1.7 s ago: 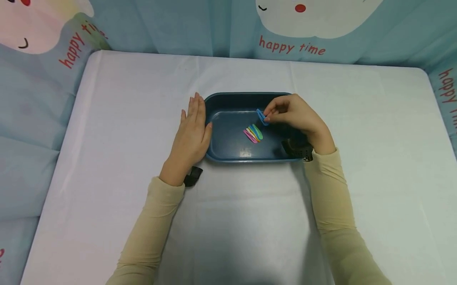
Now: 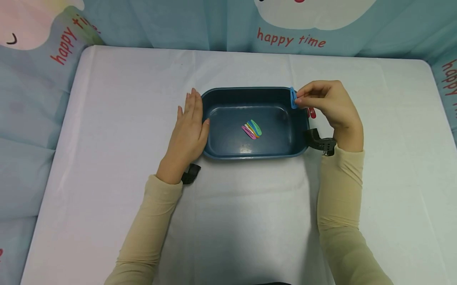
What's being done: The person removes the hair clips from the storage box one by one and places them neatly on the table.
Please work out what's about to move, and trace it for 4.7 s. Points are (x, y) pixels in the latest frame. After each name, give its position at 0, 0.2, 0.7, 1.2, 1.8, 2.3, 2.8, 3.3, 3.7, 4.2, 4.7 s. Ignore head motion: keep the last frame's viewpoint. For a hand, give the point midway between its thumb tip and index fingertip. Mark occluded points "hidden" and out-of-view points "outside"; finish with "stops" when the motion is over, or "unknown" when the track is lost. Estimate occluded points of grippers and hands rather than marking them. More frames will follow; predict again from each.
blue hair clip: (293, 98) (296, 97) (300, 97) (305, 98) (312, 99) (317, 100) (321, 106) (320, 112) stops
right hand: (294, 97) (297, 97) (301, 97) (305, 98) (312, 99) (315, 100) (318, 105) (318, 111) stops

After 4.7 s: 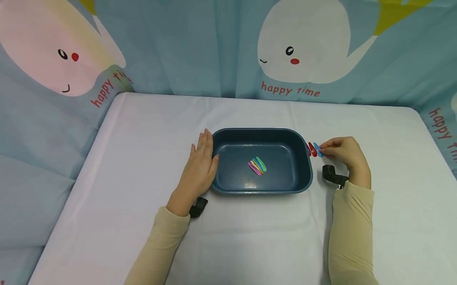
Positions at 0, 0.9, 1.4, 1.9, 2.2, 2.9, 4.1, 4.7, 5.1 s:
right hand: (319, 148) (320, 142) (318, 137) (314, 135) (310, 135) (298, 137) (260, 145) (257, 152) (258, 157)

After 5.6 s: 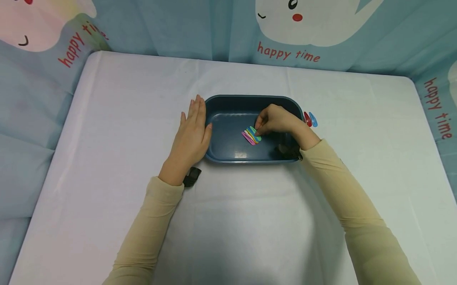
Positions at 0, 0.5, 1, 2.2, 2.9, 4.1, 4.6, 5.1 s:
green hair clip: (256, 133) (256, 133) (256, 132) (255, 128) (264, 115) (297, 109) (302, 109) (308, 107)
right hand: (253, 132) (253, 132) (254, 130) (253, 126) (263, 115) (297, 109) (302, 107) (308, 106)

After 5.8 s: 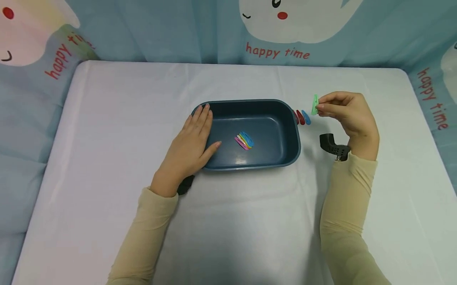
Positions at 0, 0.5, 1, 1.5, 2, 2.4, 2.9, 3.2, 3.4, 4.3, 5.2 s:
green hair clip: (315, 105) (318, 109) (317, 113) (312, 115) (311, 117) stops
right hand: (316, 103) (318, 107) (316, 110) (312, 113) (311, 114) (309, 115) (309, 115) (309, 114) (310, 113) (313, 108) (311, 102)

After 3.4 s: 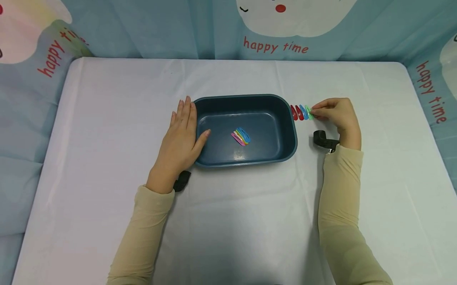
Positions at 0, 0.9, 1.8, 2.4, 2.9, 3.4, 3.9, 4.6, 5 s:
right hand: (309, 108) (312, 104) (310, 98) (297, 100) (286, 104) (270, 108) (250, 114) (239, 124) (239, 130)

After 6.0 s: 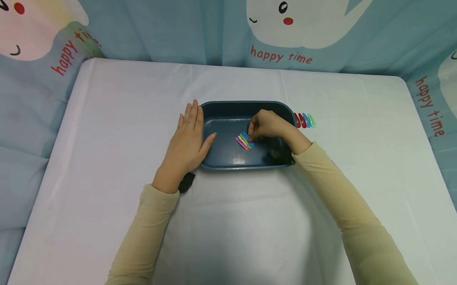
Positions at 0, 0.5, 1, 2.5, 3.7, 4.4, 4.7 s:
blue hair clip: (248, 139) (249, 139) (249, 137) (248, 132) (255, 124) (263, 116) (271, 114)
right hand: (245, 138) (245, 138) (245, 136) (245, 131) (253, 124) (262, 116) (270, 114)

